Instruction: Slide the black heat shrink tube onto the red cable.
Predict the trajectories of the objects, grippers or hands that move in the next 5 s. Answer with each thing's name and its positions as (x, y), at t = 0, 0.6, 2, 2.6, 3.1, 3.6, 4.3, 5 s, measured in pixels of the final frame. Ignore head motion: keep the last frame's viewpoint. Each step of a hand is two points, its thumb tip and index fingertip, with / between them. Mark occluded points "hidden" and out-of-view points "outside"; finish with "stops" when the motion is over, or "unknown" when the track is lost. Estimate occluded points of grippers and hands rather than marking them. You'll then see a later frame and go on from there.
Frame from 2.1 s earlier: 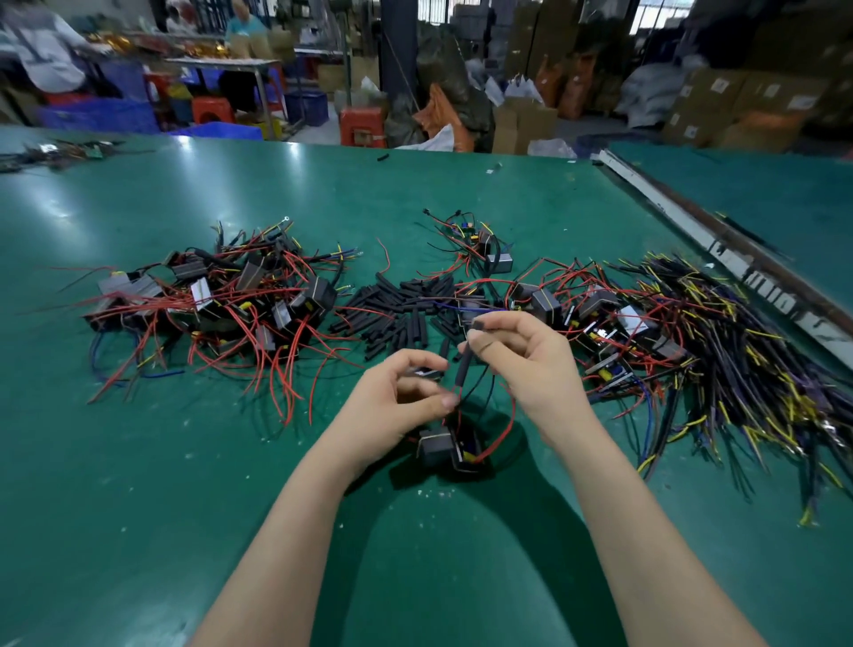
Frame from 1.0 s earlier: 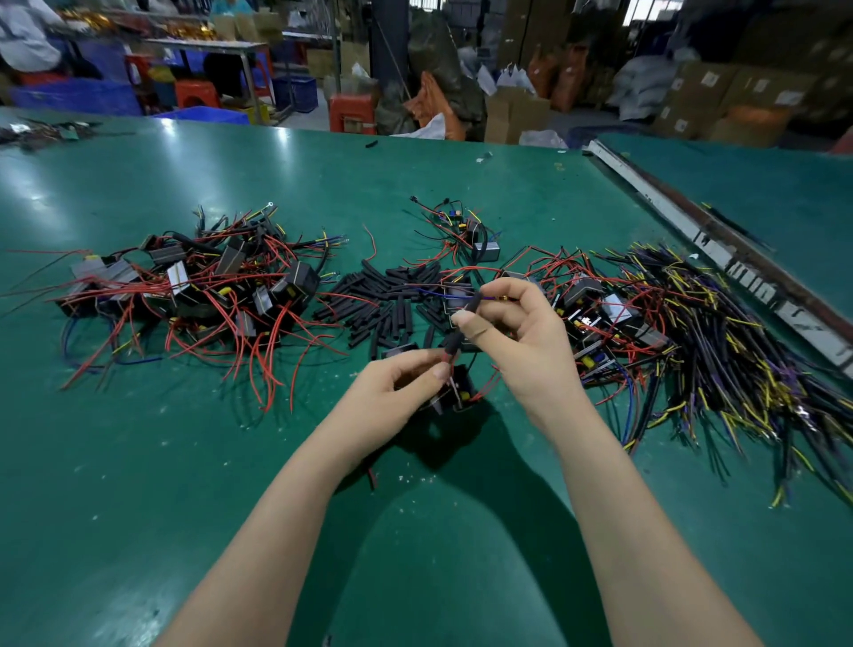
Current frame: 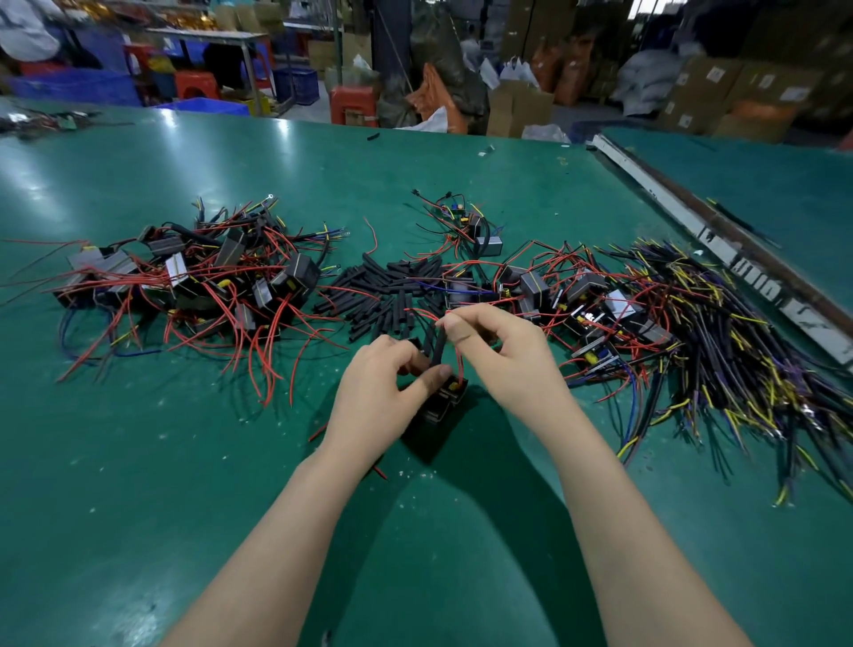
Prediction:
pair of black modules with red and black wires: (437, 399) (440, 404) (422, 379) (422, 391) (427, 377) (418, 366) (412, 384) (414, 406)
black heat shrink tube: hidden hidden hidden hidden hidden hidden (434, 287) (485, 280)
left hand: (447, 367)/(427, 377) (444, 378)/(431, 378) (400, 369)/(424, 347) (424, 344)/(425, 336) (427, 348)/(436, 348) (401, 338)/(409, 319) (409, 342)/(416, 327) (426, 350)/(434, 341)
right hand: (447, 318)/(439, 327) (461, 319)/(474, 307) (435, 323)/(431, 326) (426, 374)/(403, 364) (445, 321)/(429, 310) (415, 318)/(423, 309) (445, 304)/(427, 265) (472, 298)/(496, 257)

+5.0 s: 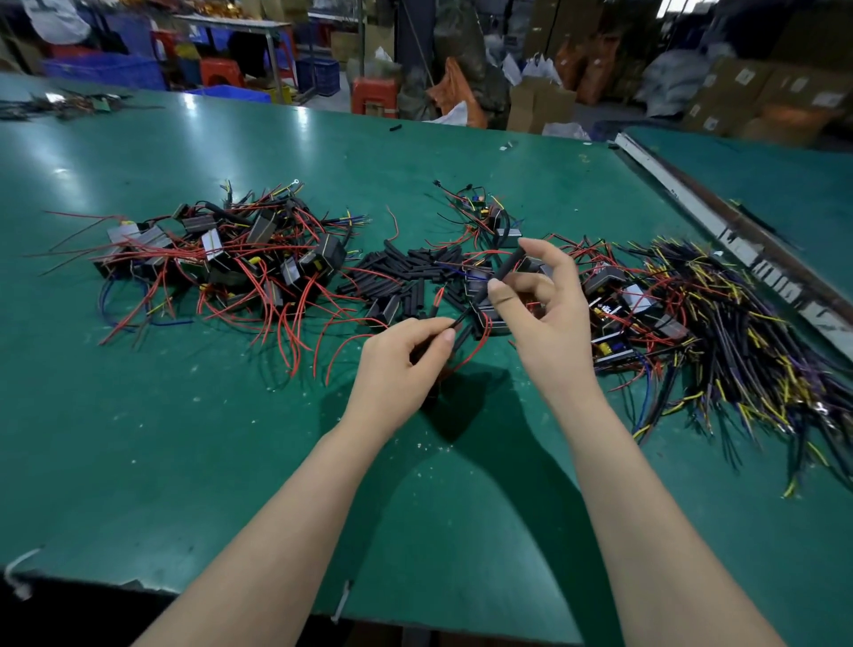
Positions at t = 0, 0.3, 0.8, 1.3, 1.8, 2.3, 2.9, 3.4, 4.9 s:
pair of black modules with red and black wires: (433, 384) (433, 388) (433, 390) (434, 391) (433, 391) (433, 392) (429, 385) (431, 385) (480, 414)
black heat shrink tube: (508, 265) (511, 268) (518, 264) (517, 274) (509, 281) (502, 287) (459, 307) hidden hidden
left hand: (447, 331)/(454, 324) (449, 334)/(457, 325) (452, 333)/(458, 330) (447, 329)/(456, 327) (451, 335)/(458, 332) (450, 335)/(459, 335) (453, 343)/(441, 305) (449, 337)/(447, 346) (490, 331)/(486, 304)
right hand: (494, 282)/(520, 243) (495, 284)/(518, 248) (500, 283)/(530, 245) (499, 285)/(530, 260) (491, 285)/(526, 272) (492, 292)/(518, 268) (441, 324)/(463, 289) (457, 309)/(456, 313) (774, 351)/(790, 334)

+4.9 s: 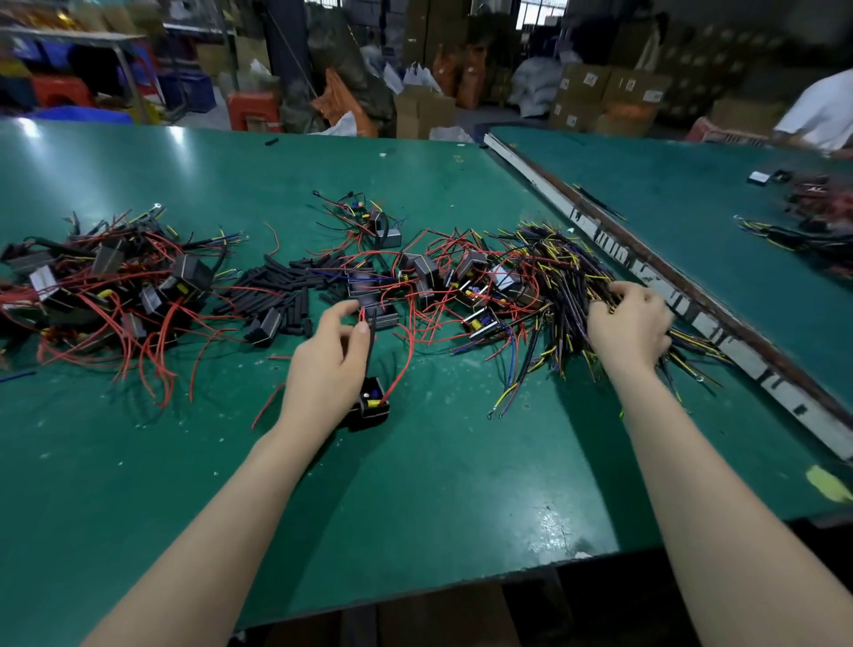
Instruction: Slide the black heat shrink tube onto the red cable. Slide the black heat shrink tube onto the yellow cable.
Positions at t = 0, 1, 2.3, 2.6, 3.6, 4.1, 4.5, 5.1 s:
pair of black modules with red and black wires: (368, 403) (379, 408) (372, 405) (374, 401) (367, 411) (362, 428) (366, 432) (366, 439)
black heat shrink tube: (365, 360) (379, 365) (365, 374) (366, 372) (363, 377) (360, 388) (373, 365) (371, 402)
black heat shrink tube: hidden hidden (379, 358) (379, 356) (378, 361) (378, 369) (387, 366) (393, 378)
black sleeved cable with yellow and blue wires: hidden (553, 332) (489, 299) (488, 319) (489, 259) (477, 293) (481, 284) (460, 295)
left hand: (364, 324)/(359, 300) (381, 334)/(388, 321) (364, 339)/(366, 325) (364, 336)/(363, 319) (368, 336)/(374, 321) (372, 347)/(378, 347) (395, 364)/(392, 347) (398, 351)/(399, 359)
right hand: (601, 302)/(612, 286) (551, 314)/(556, 313) (460, 308)/(471, 300) (443, 312)/(458, 325) (448, 281)/(469, 253) (507, 266)/(476, 275) (519, 261)/(495, 263) (477, 267)/(453, 283)

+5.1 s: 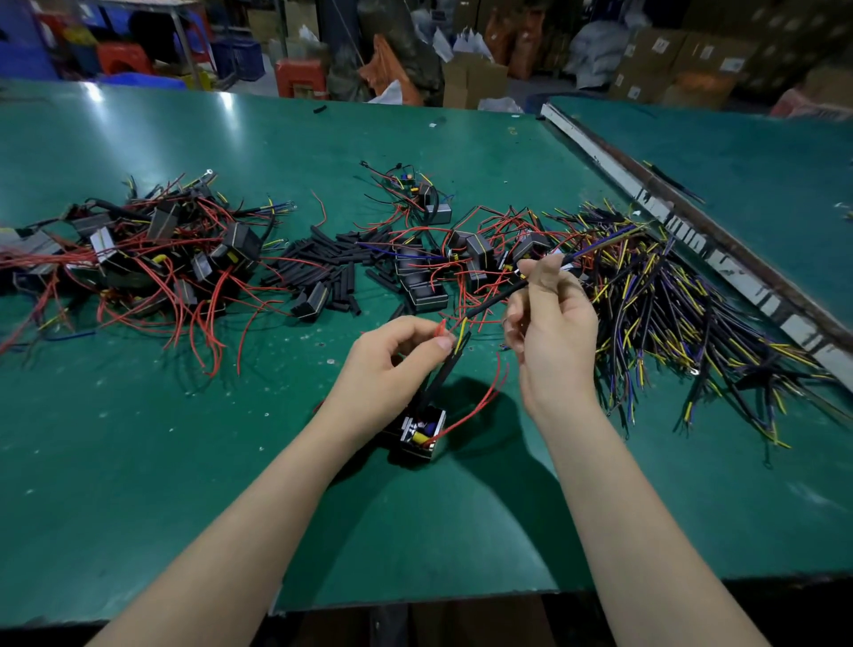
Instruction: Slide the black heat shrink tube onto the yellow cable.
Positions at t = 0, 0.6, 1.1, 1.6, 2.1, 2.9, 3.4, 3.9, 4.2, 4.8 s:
pair of black modules with red and black wires: (414, 430) (414, 428) (421, 423) (415, 424) (414, 424) (408, 427) (394, 436) stops
black heat shrink tube: (421, 391) (418, 388) (424, 376) (425, 380) (427, 380) (419, 375) hidden hidden hidden (407, 372)
black heat shrink tube: (446, 367) (442, 369) (452, 369) (446, 370) (448, 372) (441, 373) (428, 379) stops
black sleeved cable with yellow and blue wires: (526, 282) (509, 277) (528, 262) (527, 266) (528, 266) (520, 271) (509, 274) stops
left hand: (453, 338)/(454, 347) (439, 335)/(445, 343) (431, 320)/(452, 328) (447, 331)/(455, 324) (450, 335)/(455, 333) (437, 321)/(442, 325) (427, 319)/(433, 319) (422, 323)/(432, 320) (423, 321)/(433, 315) (420, 311)/(430, 325)
right hand: (548, 251)/(519, 267) (443, 306)/(443, 323) (461, 293)/(473, 331) (464, 288)/(452, 317) (465, 284)/(452, 307) (462, 287)/(449, 317) (449, 294)/(437, 324) stops

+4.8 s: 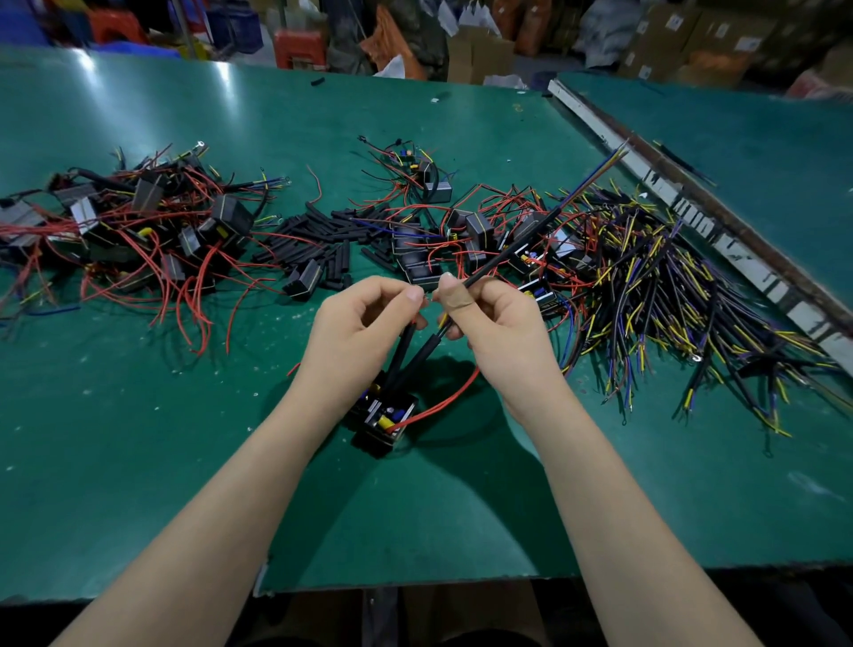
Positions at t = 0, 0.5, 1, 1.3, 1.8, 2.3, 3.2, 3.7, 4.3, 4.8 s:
pair of black modules with red and black wires: (381, 415) (373, 433) (360, 434) (357, 437) (355, 439) (368, 434) (373, 418) (371, 419) (367, 424) (368, 416)
black heat shrink tube: (400, 352) hidden hidden hidden hidden hidden (392, 366) (392, 363) (383, 369) (394, 353)
black heat shrink tube: (418, 360) (413, 369) (408, 381) (403, 387) (403, 395) (413, 388) (414, 365) (412, 363) (406, 367) (411, 361)
black sleeved cable with yellow and blue wires: (510, 249) (451, 291) (462, 233) (476, 238) (454, 314) (505, 251) (489, 250) (488, 240) (491, 242) (511, 252)
left hand: (415, 290)/(425, 304) (421, 305)/(413, 313) (439, 330)/(443, 338) (437, 328)/(441, 341) (430, 347)/(432, 352) (444, 334)/(446, 340) (426, 303)/(440, 296) (423, 302)/(436, 297) (427, 308)/(431, 311) (423, 292)/(410, 304)
right hand: (444, 274)/(436, 307) (426, 301)/(432, 302) (434, 302)/(435, 299) (437, 304)/(448, 299) (416, 332)/(435, 326) (443, 300)/(455, 291) (438, 298)/(456, 279) (445, 292)/(456, 276) (452, 278)/(457, 282) (461, 260)/(463, 280)

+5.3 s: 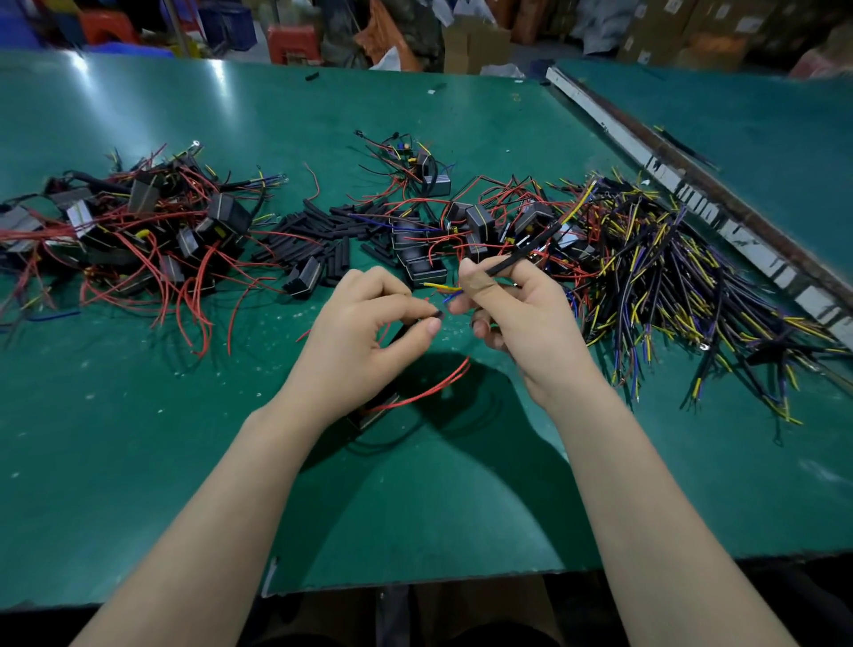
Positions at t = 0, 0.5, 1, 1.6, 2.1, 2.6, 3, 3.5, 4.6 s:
left hand: (432, 319)/(434, 314) (432, 310)/(440, 298) (429, 294)/(430, 286) (425, 297)/(429, 287) (426, 294)/(418, 297) (432, 299)/(417, 293) (430, 303)/(431, 306) (434, 300)/(440, 312) (434, 320)/(446, 326)
right hand: (462, 259)/(470, 273) (462, 259)/(465, 276) (456, 260)/(468, 275) (455, 264)/(472, 277) (448, 266)/(466, 277) (447, 267)/(462, 277) (458, 266)/(464, 269) (452, 267)/(470, 267) (441, 294)/(470, 277)

